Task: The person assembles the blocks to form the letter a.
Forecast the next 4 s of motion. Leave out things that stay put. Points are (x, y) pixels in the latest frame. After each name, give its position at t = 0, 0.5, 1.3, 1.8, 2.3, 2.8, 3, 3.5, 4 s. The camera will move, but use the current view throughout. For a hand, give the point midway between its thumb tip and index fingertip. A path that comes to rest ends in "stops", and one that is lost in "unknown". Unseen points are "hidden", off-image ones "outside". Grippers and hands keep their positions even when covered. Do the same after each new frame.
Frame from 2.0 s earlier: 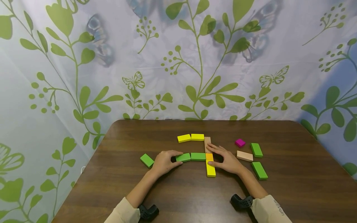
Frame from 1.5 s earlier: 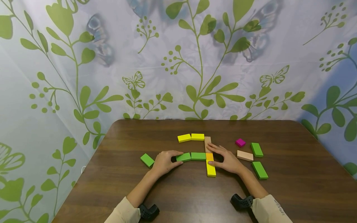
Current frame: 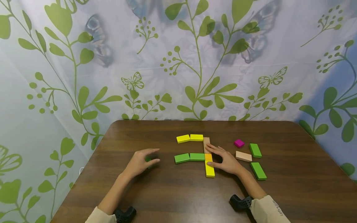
green rectangular block: (146, 161) (147, 162) (146, 164) (156, 165) (159, 164) (161, 169) (163, 171) (167, 173) (167, 173)
left hand: (161, 156) (151, 159) (148, 164) (158, 164) (160, 165) (159, 175) (162, 177) (166, 179) (167, 174)

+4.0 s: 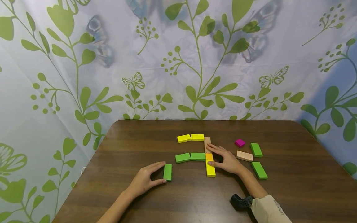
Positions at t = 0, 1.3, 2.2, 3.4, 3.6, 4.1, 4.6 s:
green rectangular block: (168, 172) (173, 170) stops
left hand: (168, 173) (174, 172) (174, 167) unknown

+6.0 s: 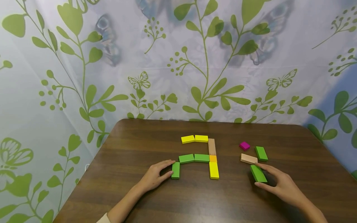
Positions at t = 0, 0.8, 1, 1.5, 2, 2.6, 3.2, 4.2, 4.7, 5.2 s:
green rectangular block: (258, 174) (198, 184) (193, 187) (192, 192) (189, 191) (185, 189) hidden (184, 186) stops
right hand: (259, 174) (198, 184) (193, 188) (193, 194) (192, 194) (188, 192) unknown

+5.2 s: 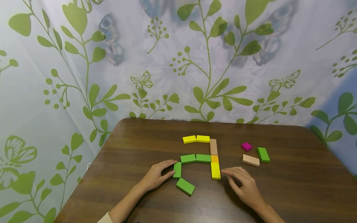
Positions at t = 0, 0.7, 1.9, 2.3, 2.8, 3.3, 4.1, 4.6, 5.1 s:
tan wooden block: (251, 160) (250, 160) (231, 163) (212, 182) (206, 191) stops
right hand: (228, 174) (253, 159) (234, 165) (213, 185) (207, 193) (205, 193) (206, 191) (232, 164) (251, 154)

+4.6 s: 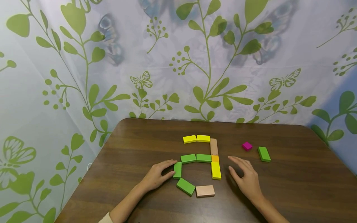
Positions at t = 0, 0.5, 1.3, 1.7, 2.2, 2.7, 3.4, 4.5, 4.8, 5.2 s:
small magenta block: (247, 146) (247, 146) (246, 145) (242, 153) (227, 179) (222, 185) (220, 184) stops
right hand: (233, 164) (252, 154) (251, 147) (246, 154) (232, 181) (226, 188) (226, 187) (224, 185) (225, 184) (223, 172)

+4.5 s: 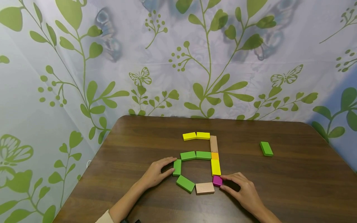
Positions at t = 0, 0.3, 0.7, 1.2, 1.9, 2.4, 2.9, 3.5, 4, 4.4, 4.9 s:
right hand: (224, 183) (225, 182) (223, 170) (221, 167) (220, 169) (221, 169) (221, 169) (220, 169) (221, 169) (225, 175) (225, 182)

